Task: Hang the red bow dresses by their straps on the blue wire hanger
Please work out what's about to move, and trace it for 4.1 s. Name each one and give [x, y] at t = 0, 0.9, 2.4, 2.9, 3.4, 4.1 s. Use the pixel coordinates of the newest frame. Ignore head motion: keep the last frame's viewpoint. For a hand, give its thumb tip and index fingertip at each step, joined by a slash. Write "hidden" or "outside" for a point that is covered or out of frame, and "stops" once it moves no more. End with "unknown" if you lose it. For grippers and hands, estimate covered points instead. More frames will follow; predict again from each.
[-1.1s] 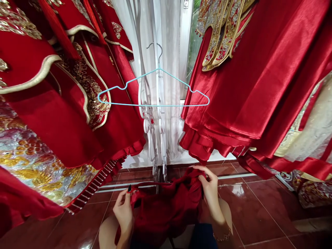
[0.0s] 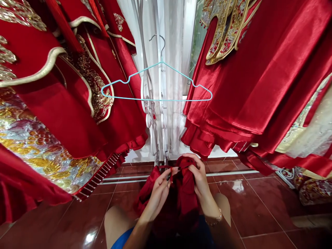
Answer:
red satin bow dress: [175, 201] [165, 198] [165, 159] [164, 153] [166, 157] [161, 163]
left hand: [170, 177]/[172, 169] [148, 169]/[149, 167] unknown
right hand: [187, 167]/[183, 157] [194, 157]/[193, 149] [203, 93]/[202, 92] [197, 87]/[198, 83] unknown

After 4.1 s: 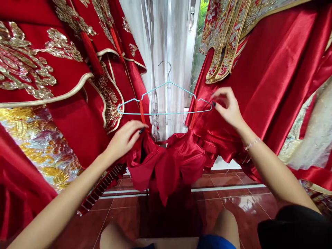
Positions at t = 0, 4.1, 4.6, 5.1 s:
red satin bow dress: [168, 173] [169, 158] [169, 155] [167, 153]
left hand: [140, 129]/[146, 126] [152, 90]/[141, 92] [152, 85]/[137, 89] [157, 90]/[154, 84]
right hand: [212, 103]/[213, 99] [195, 100]/[197, 99] [185, 91]/[192, 94] [193, 76]/[188, 80]

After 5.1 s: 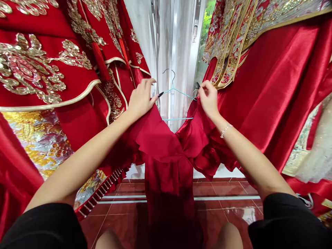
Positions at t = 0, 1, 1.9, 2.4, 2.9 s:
left hand: [161, 97]/[158, 91] [151, 104]/[142, 112] [152, 104]/[145, 109] [156, 111]/[160, 109] [159, 116]/[150, 116]
right hand: [196, 84]/[191, 88] [191, 104]/[190, 101] [192, 103]/[188, 103] [200, 111]/[189, 101] [206, 117]/[192, 116]

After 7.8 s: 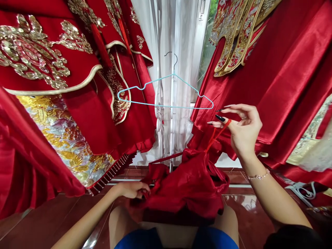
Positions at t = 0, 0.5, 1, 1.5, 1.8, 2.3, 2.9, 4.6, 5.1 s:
red satin bow dress: [186, 190] [190, 187] [186, 189] [183, 197] [184, 186] [170, 168] [169, 158] [171, 164] [171, 163]
left hand: [141, 193]/[146, 187] [169, 193]/[159, 198] [144, 184]/[139, 186] [140, 189]/[139, 189] [132, 174]/[134, 174] [118, 127]/[116, 111] [133, 84]/[132, 82] [132, 163]/[127, 168] [123, 139]/[128, 133]
right hand: [220, 117]/[233, 108] [214, 118]/[225, 109] [225, 135]/[240, 127] [224, 154]/[234, 148] [224, 136]/[229, 128] [221, 105]/[229, 94] [209, 98]/[212, 86] [217, 156]/[215, 157] [225, 131]/[224, 130]

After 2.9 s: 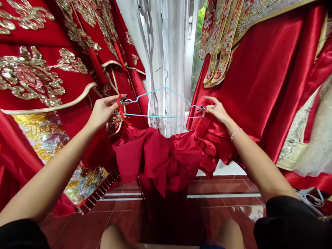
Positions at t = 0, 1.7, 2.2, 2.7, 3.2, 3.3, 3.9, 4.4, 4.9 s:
red satin bow dress: [163, 169] [165, 176] [165, 175] [163, 169] [166, 166] [166, 167] [166, 165] [166, 164] [164, 166]
left hand: [126, 99]/[126, 97] [124, 177]/[119, 182] [116, 152]/[122, 145] [108, 130]/[107, 129] [114, 127]/[111, 125] [113, 131]/[111, 127] [119, 118]/[112, 120] [118, 113]/[116, 111] unknown
right hand: [201, 108]/[203, 97] [213, 165]/[210, 166] [217, 140]/[217, 138] [212, 125]/[210, 127] [213, 112]/[217, 107] [212, 111]/[216, 105] [208, 108]/[213, 102] [198, 97]/[199, 90] [192, 109]/[191, 109]

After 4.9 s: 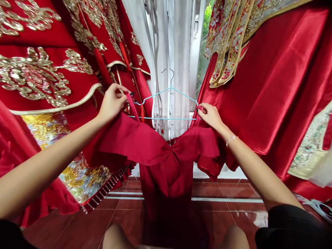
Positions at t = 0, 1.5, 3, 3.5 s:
red satin bow dress: [167, 168] [167, 164] [169, 160] [169, 159]
right hand: [197, 110]/[196, 109] [206, 102]/[210, 109] [179, 90]/[176, 81] [200, 112]/[191, 106]

